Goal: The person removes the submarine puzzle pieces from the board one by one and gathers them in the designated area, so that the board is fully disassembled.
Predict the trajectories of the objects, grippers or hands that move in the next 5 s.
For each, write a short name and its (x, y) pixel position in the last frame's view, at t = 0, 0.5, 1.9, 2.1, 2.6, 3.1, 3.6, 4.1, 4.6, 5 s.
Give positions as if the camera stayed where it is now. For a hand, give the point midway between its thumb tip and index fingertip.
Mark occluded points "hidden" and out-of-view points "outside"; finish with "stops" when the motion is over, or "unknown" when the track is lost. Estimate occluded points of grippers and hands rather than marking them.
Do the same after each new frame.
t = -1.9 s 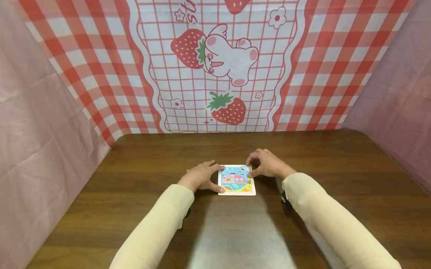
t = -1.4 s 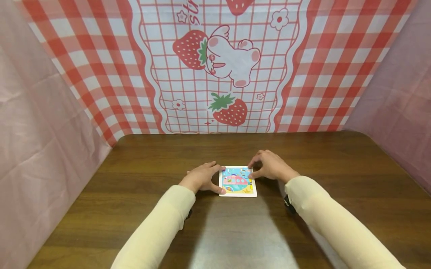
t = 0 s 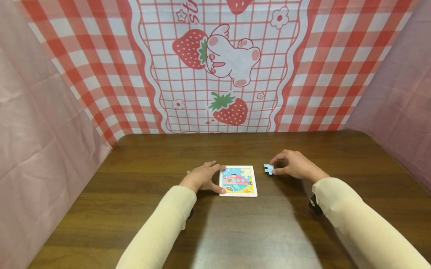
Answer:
right hand: (273, 169) (275, 170) (268, 170) (262, 172) (253, 177) stops

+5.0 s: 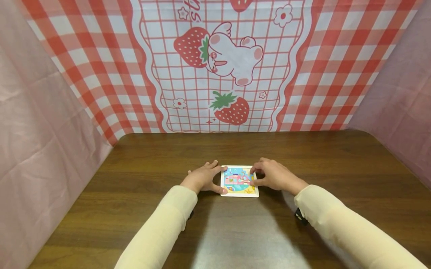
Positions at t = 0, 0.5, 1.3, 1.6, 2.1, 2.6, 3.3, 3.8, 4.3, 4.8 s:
pink and blue edge puzzle piece: (249, 179) (250, 178) (258, 173) (264, 169) (282, 167) (288, 167) stops
right hand: (254, 179) (254, 178) (263, 174) (270, 171) (287, 168) (293, 168) (293, 171) (295, 171) (295, 171) (290, 168)

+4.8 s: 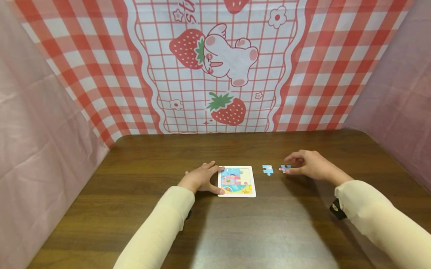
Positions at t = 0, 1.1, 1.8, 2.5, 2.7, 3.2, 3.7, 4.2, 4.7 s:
right hand: (287, 168) (259, 182) (249, 188) (250, 188) stops

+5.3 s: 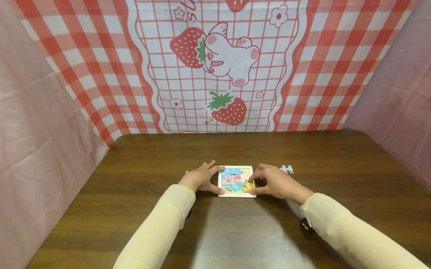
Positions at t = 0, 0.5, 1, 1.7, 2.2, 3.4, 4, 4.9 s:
yellow corner puzzle piece: (249, 186) (256, 180) (274, 174) (300, 167) (305, 168) stops
right hand: (253, 188) (262, 182) (279, 175) (304, 168) (310, 169) (309, 169) (308, 167) (278, 168)

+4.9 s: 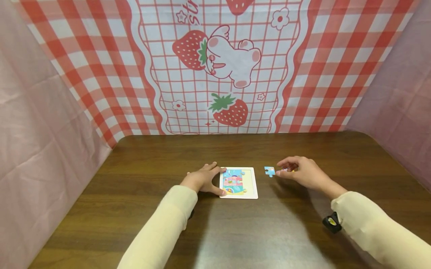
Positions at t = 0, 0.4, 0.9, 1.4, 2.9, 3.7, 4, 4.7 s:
light blue edge puzzle piece: (237, 173) (237, 173) (237, 173) (237, 173) (237, 172) (238, 170) (240, 171) (260, 170)
right hand: (279, 170) (264, 170) (249, 173) (243, 177) (243, 173) (243, 172) (247, 172) (265, 172)

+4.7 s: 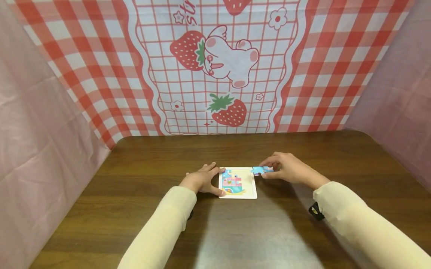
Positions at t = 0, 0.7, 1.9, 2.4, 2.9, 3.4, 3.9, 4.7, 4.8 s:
light blue edge puzzle piece: (259, 170) (272, 181) (273, 184) (273, 184) (273, 185) (273, 185) hidden hidden hidden
right hand: (264, 172) (278, 182) (278, 185) (278, 185) (270, 174) (250, 174) (242, 179) stops

